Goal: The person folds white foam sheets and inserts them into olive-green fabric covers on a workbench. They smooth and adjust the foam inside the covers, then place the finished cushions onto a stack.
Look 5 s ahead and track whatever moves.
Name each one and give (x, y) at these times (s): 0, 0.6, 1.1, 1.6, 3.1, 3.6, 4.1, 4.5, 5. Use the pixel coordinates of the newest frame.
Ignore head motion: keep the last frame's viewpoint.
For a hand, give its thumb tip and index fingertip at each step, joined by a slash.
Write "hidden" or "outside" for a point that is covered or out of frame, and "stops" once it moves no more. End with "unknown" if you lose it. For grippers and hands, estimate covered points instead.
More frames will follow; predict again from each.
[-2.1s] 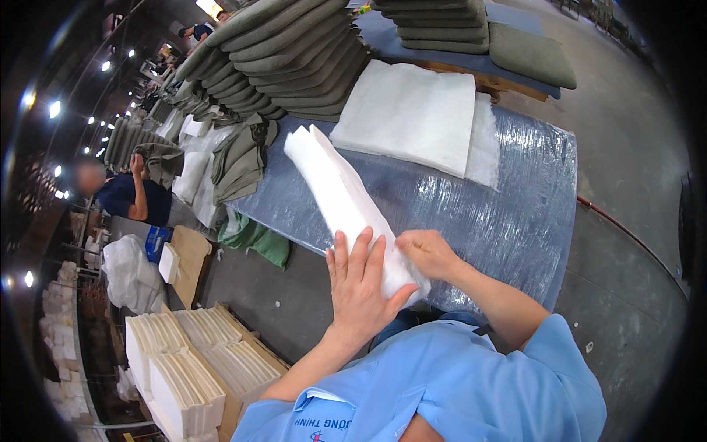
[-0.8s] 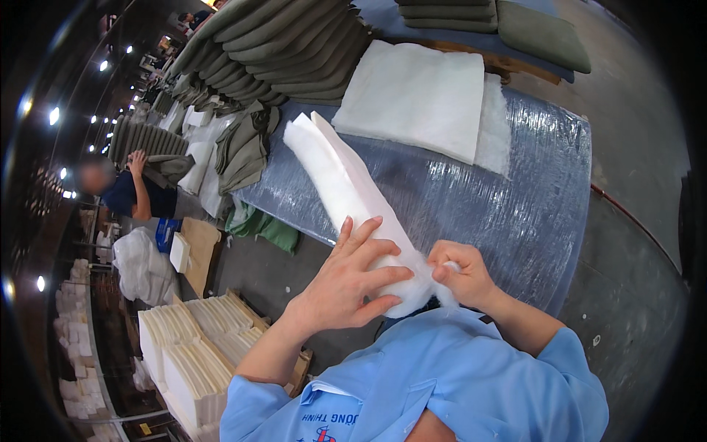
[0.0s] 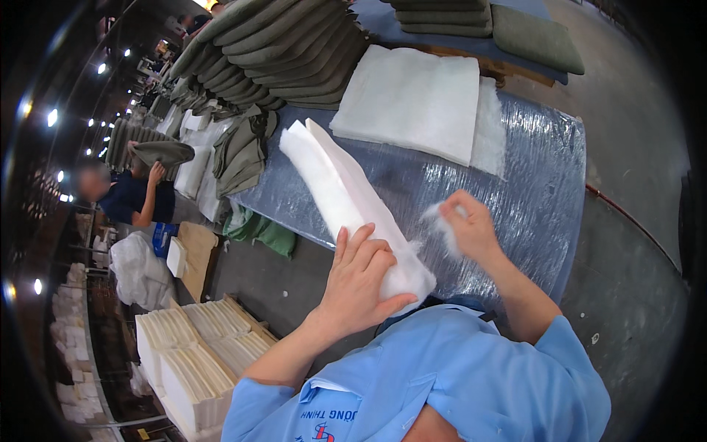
white foam cushion insert wrapped in batting: (353, 210) (346, 210) (336, 210) (340, 210) (354, 205) (339, 194) (341, 210) stops
tuft of white batting: (444, 230) (414, 270) (402, 223) (398, 243) (435, 253) (381, 184) (349, 158) (338, 169) (345, 165)
left hand: (409, 297)/(393, 261) (388, 294)/(382, 238) (391, 287)/(372, 240) (386, 283)/(395, 252) (421, 289)/(409, 221) (423, 304)/(434, 238) (305, 150)/(303, 122) (308, 143)/(314, 141) (302, 130)/(306, 131)
right hand: (438, 217)/(442, 216) (400, 288)/(401, 275) (385, 226)/(387, 220) (383, 242)/(387, 239) (413, 246)/(414, 241) (363, 159)/(366, 164) (328, 173)/(351, 160) (323, 173)/(337, 167) (329, 166)/(338, 178)

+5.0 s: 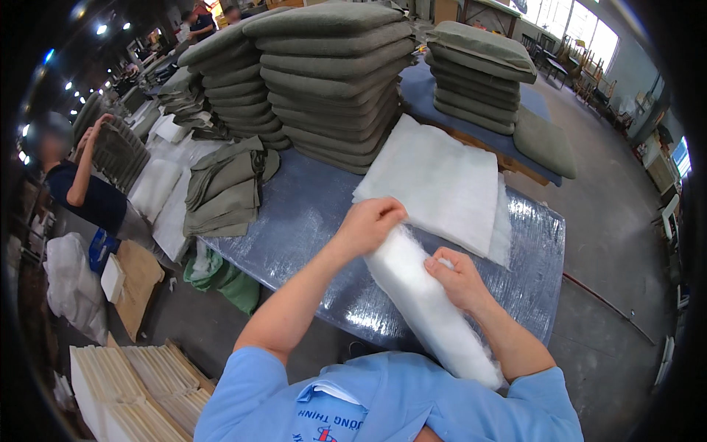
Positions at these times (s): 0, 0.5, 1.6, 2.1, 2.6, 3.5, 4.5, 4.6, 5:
tuft of white batting: (445, 264) (440, 273) (435, 281) (442, 264) (436, 261) (420, 265) (417, 257) stops
left hand: (398, 210)/(396, 211) (406, 284)/(404, 254) (427, 287)/(412, 236) (414, 292)/(421, 271) (380, 244)/(375, 228) (399, 270)/(401, 248) (407, 274)/(397, 216) (403, 274)/(391, 218) (398, 278)/(385, 218)
right hand: (428, 261)/(430, 274) (420, 255)/(416, 268) (413, 262)/(412, 263) (430, 235)/(423, 241) (404, 224)/(405, 238) (387, 223)/(380, 235) (391, 228)/(384, 229) (387, 232)/(382, 233) (395, 236)/(389, 239)

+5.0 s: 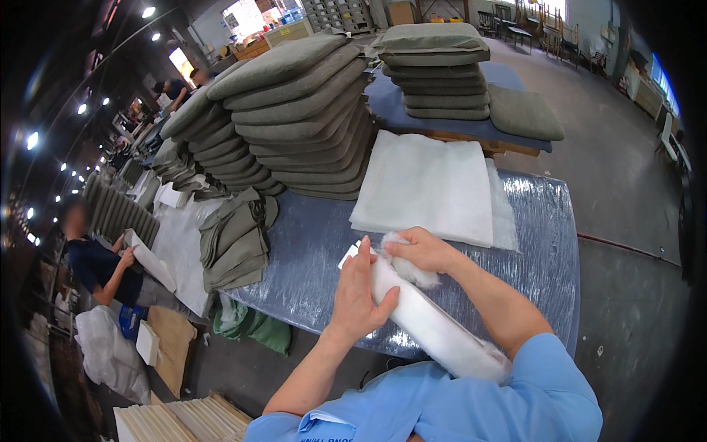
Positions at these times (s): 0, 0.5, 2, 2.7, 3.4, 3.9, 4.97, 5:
white foam cushion insert wrapped in batting: (424, 316) (428, 317) (421, 329) (408, 324) (390, 279) (365, 276) (411, 267) (409, 269)
tuft of white batting: (409, 263) (421, 273) (496, 333) (474, 347) (476, 309) (441, 279) (449, 243) (445, 248)
left hand: (394, 290)/(364, 238) (397, 288)/(368, 235) (373, 292)/(375, 280) (378, 294)/(378, 285) (292, 271)/(300, 275) (278, 316)/(288, 311) (378, 296)/(382, 291) (381, 292)/(382, 284)
right hand: (386, 251)/(384, 254) (400, 262)/(400, 263) (476, 330)/(471, 325) (459, 350)/(454, 340) (475, 292)/(470, 292) (430, 255)/(424, 256) (438, 236)/(427, 228) (435, 243)/(425, 236)

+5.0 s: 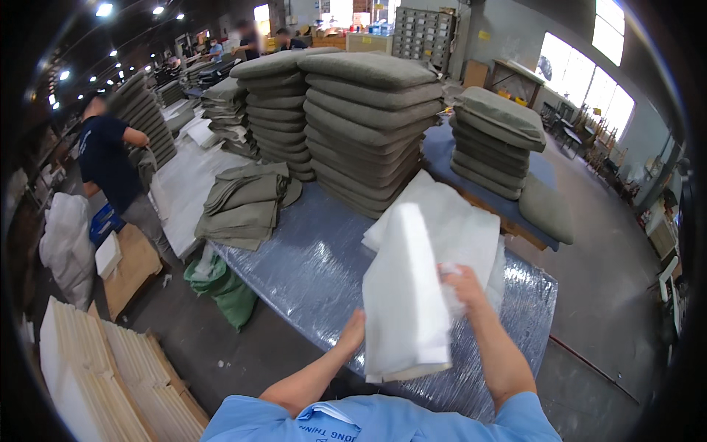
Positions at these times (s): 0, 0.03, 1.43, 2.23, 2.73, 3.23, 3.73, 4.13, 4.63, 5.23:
white foam cushion insert wrapped in batting: (407, 296) (404, 297) (392, 303) (398, 306) (403, 306) (410, 307) (405, 309) (404, 307) (391, 307) (395, 306)
tuft of white batting: (451, 287) (445, 290) (415, 337) (421, 351) (421, 345) (434, 325) (433, 338) (430, 337) (422, 361) (410, 368)
left hand: (365, 311)/(366, 309) (370, 308)/(371, 303) (397, 373)/(395, 341) (410, 393)/(420, 370) (385, 313)/(401, 296) (411, 299)/(415, 298) (415, 298)/(419, 296) (403, 328)/(413, 300) (403, 359)/(400, 313) (397, 366)/(394, 327)
right hand: (444, 278)/(437, 268) (439, 283)/(432, 274) (407, 325)/(397, 327) (410, 340)/(395, 347) (410, 341)/(401, 341) (426, 329)/(432, 326) (422, 330)/(416, 328) (420, 325)/(411, 322) (414, 336)/(397, 339) (397, 359)/(391, 361)

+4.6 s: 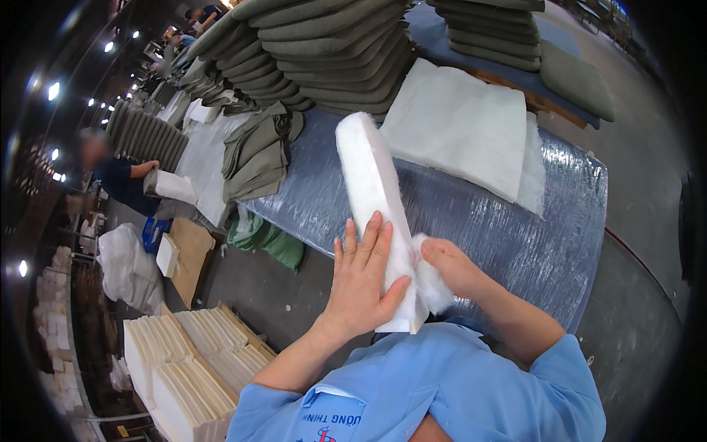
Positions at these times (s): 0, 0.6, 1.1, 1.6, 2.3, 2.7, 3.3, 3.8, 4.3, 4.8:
white foam cushion insert wrapped in batting: (379, 219) (382, 218) (376, 223) (373, 222) (375, 221) (377, 221) (384, 222) (386, 221) (395, 212) (386, 212)
tuft of white batting: (431, 278) (419, 287) (412, 303) (402, 292) (419, 266) (420, 271) (431, 295) (434, 284) (433, 209) (428, 199)
left hand: (401, 279)/(386, 225) (392, 289)/(378, 244) (384, 295)/(359, 248) (389, 299)/(374, 251) (402, 301)/(381, 250) (407, 299)/(380, 245) (384, 286)/(385, 246) (396, 289)/(394, 247) (419, 283)/(417, 243) (390, 250)/(408, 224)
right hand: (414, 249)/(400, 254) (400, 279)/(396, 281) (395, 303)/(394, 294) (388, 285)/(388, 279) (401, 258)/(402, 254) (403, 270)/(402, 260) (412, 286)/(413, 288) (418, 269)/(414, 268) (422, 191)/(418, 189) (411, 190)/(411, 202)

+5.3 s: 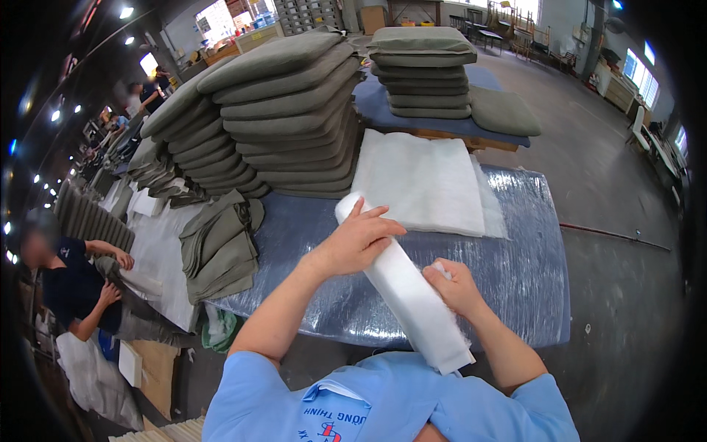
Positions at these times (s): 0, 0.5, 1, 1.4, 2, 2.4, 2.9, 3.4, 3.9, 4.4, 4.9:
tuft of white batting: (441, 271) (424, 261) (427, 264) (429, 258) (403, 241) (402, 241) (394, 225) (408, 219) (410, 224) (400, 226) (396, 232)
left hand: (384, 241)/(400, 233) (378, 240)/(388, 237) (380, 234)/(381, 234) (388, 232)/(387, 229) (372, 217)/(385, 210) (360, 227)/(374, 217) (361, 218)/(374, 208) (368, 206)/(367, 206) (369, 194)/(372, 190) (364, 208)/(358, 195) (348, 198)/(344, 180)
right hand: (426, 270)/(426, 278) (412, 271)/(422, 264) (414, 263)/(417, 262) (412, 261)/(414, 267) (391, 252)/(401, 240) (392, 248)/(399, 242) (383, 233)/(394, 223) (389, 223)/(390, 226) (391, 223)/(390, 226) (382, 226)/(381, 228) (377, 228)/(375, 230)

